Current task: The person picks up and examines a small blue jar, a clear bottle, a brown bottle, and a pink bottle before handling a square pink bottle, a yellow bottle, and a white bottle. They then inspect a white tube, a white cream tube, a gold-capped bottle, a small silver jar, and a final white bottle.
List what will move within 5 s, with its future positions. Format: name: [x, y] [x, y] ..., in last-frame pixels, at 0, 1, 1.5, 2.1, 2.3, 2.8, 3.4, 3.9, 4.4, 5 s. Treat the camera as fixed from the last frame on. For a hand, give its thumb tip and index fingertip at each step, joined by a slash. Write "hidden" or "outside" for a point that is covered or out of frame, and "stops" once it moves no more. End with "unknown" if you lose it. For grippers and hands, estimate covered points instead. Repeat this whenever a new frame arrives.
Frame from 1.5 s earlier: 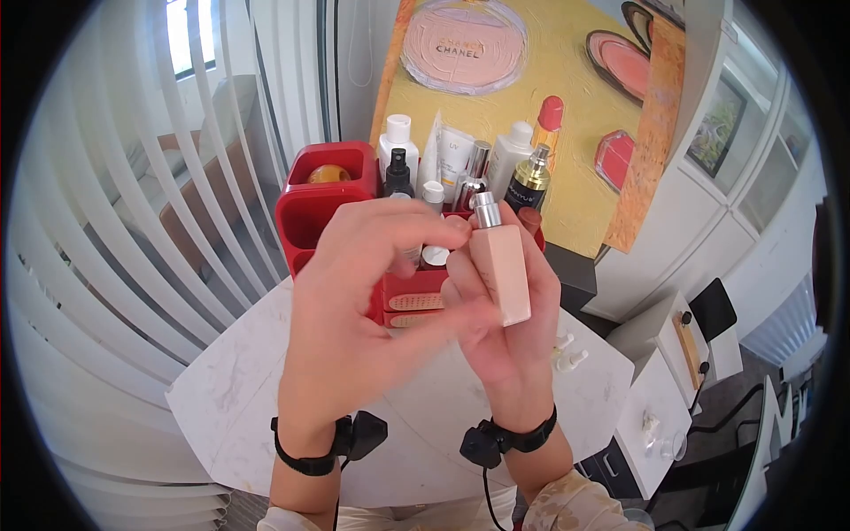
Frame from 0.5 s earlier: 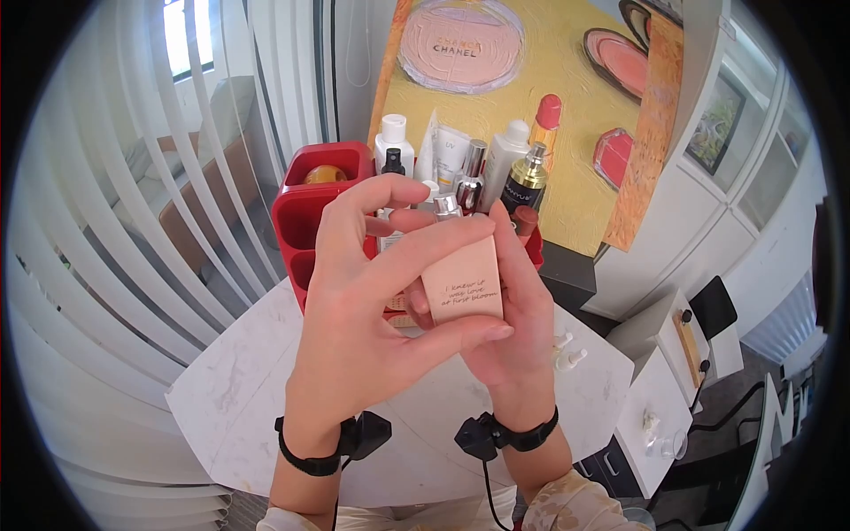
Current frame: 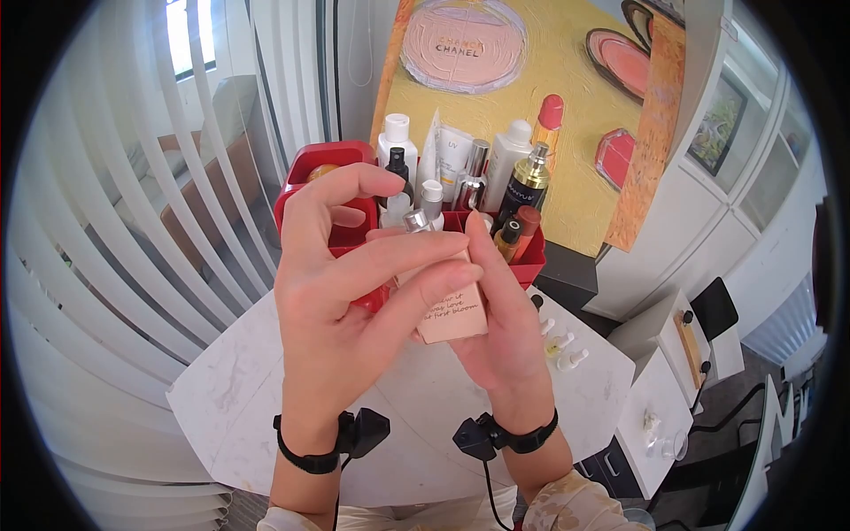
square pink foundation bottle: [445, 292] [476, 264] [468, 276] [491, 282] [491, 287] [481, 293] [547, 259] [524, 346] [501, 334] [499, 333]
left hand: [441, 280]/[437, 236] [480, 314]/[444, 210] [449, 276]/[435, 241] [496, 353]/[466, 250] [494, 366]/[468, 254] [467, 320]/[445, 276] [356, 217]/[367, 263] [319, 236]/[344, 286] [315, 245]/[328, 298] [315, 238]/[327, 299]
right hand: [482, 220]/[404, 237] [525, 209]/[466, 209] [517, 216]/[459, 223] [524, 207]/[475, 233] [522, 202]/[470, 229] [515, 219]/[459, 237] [604, 202]/[524, 208] [518, 352]/[532, 329] [504, 340]/[517, 332] [511, 313]/[523, 284]

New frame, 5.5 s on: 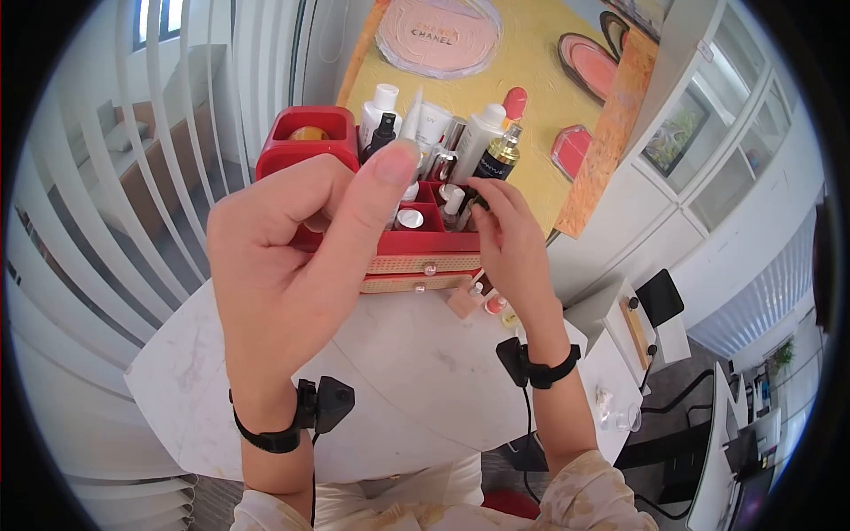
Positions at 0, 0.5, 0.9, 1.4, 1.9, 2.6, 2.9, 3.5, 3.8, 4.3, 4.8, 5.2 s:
yellow bottle with black cap: [489, 197] [503, 176] [446, 183] [446, 181] [454, 164] [471, 170] [475, 165] [485, 167] [499, 226] [481, 271] [483, 312] [474, 315]
left hand: [387, 163]/[366, 235] [411, 183]/[391, 216] [424, 232]/[402, 174] [412, 226]/[399, 167] [405, 194]/[403, 157] [413, 205]/[421, 162] [401, 188]/[418, 163] [411, 192]/[421, 164] [420, 226]/[420, 211] [413, 219]/[416, 210] [399, 219]/[407, 207] [391, 213]/[398, 204]
right hand: [478, 212]/[474, 189] [536, 160]/[526, 138] [503, 182]/[489, 155] [465, 200]/[470, 166] [471, 200]/[476, 161] [468, 211]/[478, 165] [468, 211]/[478, 167] [482, 205]/[484, 159] [497, 225]/[491, 182] [516, 264]/[523, 234] [504, 309]/[505, 296] [496, 312]/[498, 298]

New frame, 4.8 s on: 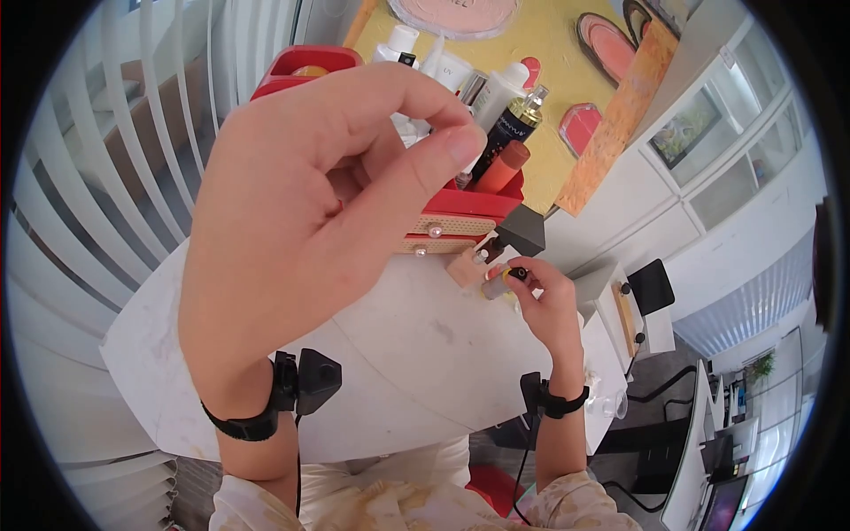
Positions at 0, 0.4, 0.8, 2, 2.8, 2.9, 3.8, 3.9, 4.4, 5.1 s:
yellow bottle with black cap: [501, 281] [491, 283] [518, 275] hidden hidden hidden hidden hidden hidden hidden
coral orange bottle: [498, 175] [498, 175] [498, 175] [477, 174] [448, 187] [440, 196] [416, 198] [436, 177] [453, 186] [454, 186]
brown bottle cap: [514, 154] [514, 154] [514, 154] [420, 157] [385, 170] [385, 176] [371, 140] [400, 129] [383, 157] [384, 174]
left hand: [439, 151]/[445, 140] [426, 144]/[433, 137] [427, 142]/[430, 137] [462, 152]/[448, 121] [397, 69]/[379, 157] [402, 72]/[381, 156] [422, 149]/[411, 85] [440, 157]/[446, 73] [405, 170]/[381, 128] [408, 200]/[406, 140]
right hand: [511, 280]/[514, 266] [503, 282]/[506, 268] [527, 217]/[535, 192] [524, 115]/[478, 144] [457, 191]/[450, 142] [436, 216]/[434, 149] [429, 216]/[401, 155] [443, 193]/[421, 140] [438, 215]/[448, 141] [438, 219]/[444, 150]

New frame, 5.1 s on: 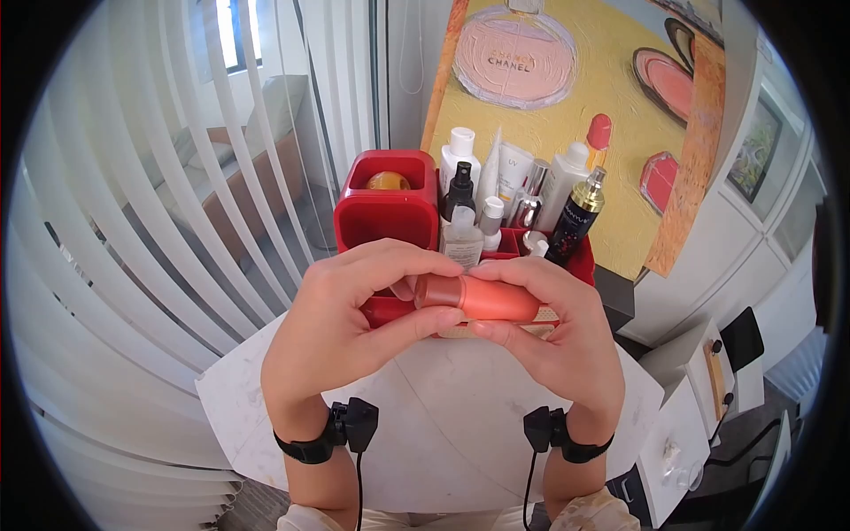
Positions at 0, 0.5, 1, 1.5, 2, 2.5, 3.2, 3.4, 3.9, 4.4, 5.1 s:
coral orange bottle: [499, 300] [496, 302] [504, 300] [519, 286] [511, 289] [512, 299] [508, 298] [507, 296] [504, 297] [508, 306] [499, 289]
brown bottle cap: [440, 292] [440, 302] [442, 291] [420, 278] [427, 267] [447, 282] [444, 289] [443, 289] [441, 291] [439, 301] [426, 288]
left hand: [450, 322]/[448, 273] [444, 280]/[438, 272] [451, 326]/[449, 269] [435, 313]/[437, 252] [436, 306]/[429, 236] [455, 311]/[451, 249] [449, 320]/[444, 263] [448, 328]/[438, 265] [447, 332]/[438, 273] [460, 340]/[462, 279] [454, 326]/[447, 259]
right hand: [482, 332]/[485, 274] [484, 332]/[489, 274] [487, 327]/[493, 270] [513, 316]/[524, 261] [500, 322]/[514, 260] [497, 329]/[506, 271] [517, 298]/[497, 270] [519, 301]/[511, 263] [520, 277]/[511, 263] [567, 276]/[515, 244] [504, 292]/[515, 238]

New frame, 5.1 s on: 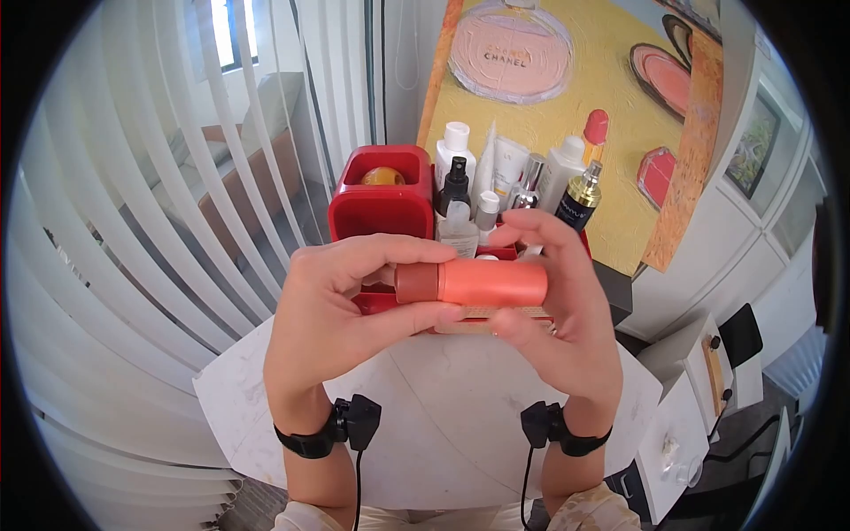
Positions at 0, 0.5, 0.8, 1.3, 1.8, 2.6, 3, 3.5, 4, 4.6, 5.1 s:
coral orange bottle: [493, 283] [494, 283] [490, 285] [487, 284] [491, 284] [500, 315] [456, 329] [583, 375] stops
brown bottle cap: [418, 283] [420, 283] [421, 285] [417, 285] [418, 286] [448, 311] [477, 279] [605, 365] [597, 368] stops
clear nail polish bottle with white cap: hidden hidden hidden hidden hidden hidden [529, 256] [529, 256] [529, 256] [529, 256] [540, 236]
left hand: [447, 321]/[439, 253] [446, 324]/[442, 252] [447, 326]/[442, 253] [446, 326]/[441, 253] [446, 327]/[441, 254] [461, 349]/[469, 278] [433, 309]/[426, 209] [422, 323]/[419, 240] [415, 324]/[423, 265] [399, 313]/[407, 268] [415, 301]/[408, 260]
right hand: [498, 286]/[509, 231] [525, 277]/[511, 236] [521, 277]/[515, 241] [524, 276]/[510, 243] [514, 286]/[512, 248] [514, 258]/[482, 291] [455, 371]/[446, 313] [574, 383]/[593, 361] [573, 382]/[590, 372] [592, 346]/[606, 321] [521, 258]/[527, 236]

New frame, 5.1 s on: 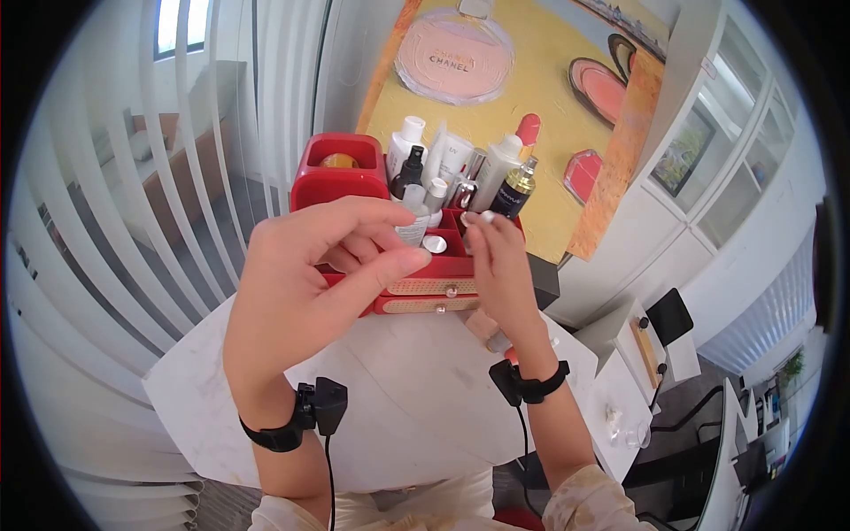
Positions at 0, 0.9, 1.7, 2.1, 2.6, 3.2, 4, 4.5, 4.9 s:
clear nail polish bottle with white cap: [483, 219] [462, 281] [460, 288] [439, 269] [458, 286] [465, 279] [447, 222] [441, 239] [448, 246]
left hand: [408, 257]/[401, 222] [458, 248]/[443, 254] [456, 230]/[443, 269] [444, 207]/[424, 244] [473, 234]/[442, 264] [453, 223]/[441, 267] [462, 265]/[440, 166] [455, 278]/[451, 160] [455, 282]/[456, 160]
right hand: [470, 237]/[473, 218] [500, 204]/[452, 248] [491, 237]/[473, 232] [464, 245]/[437, 223] [489, 207]/[442, 254] [511, 228]/[478, 233] [481, 227]/[452, 193] [471, 243]/[447, 199] [475, 247]/[453, 200]

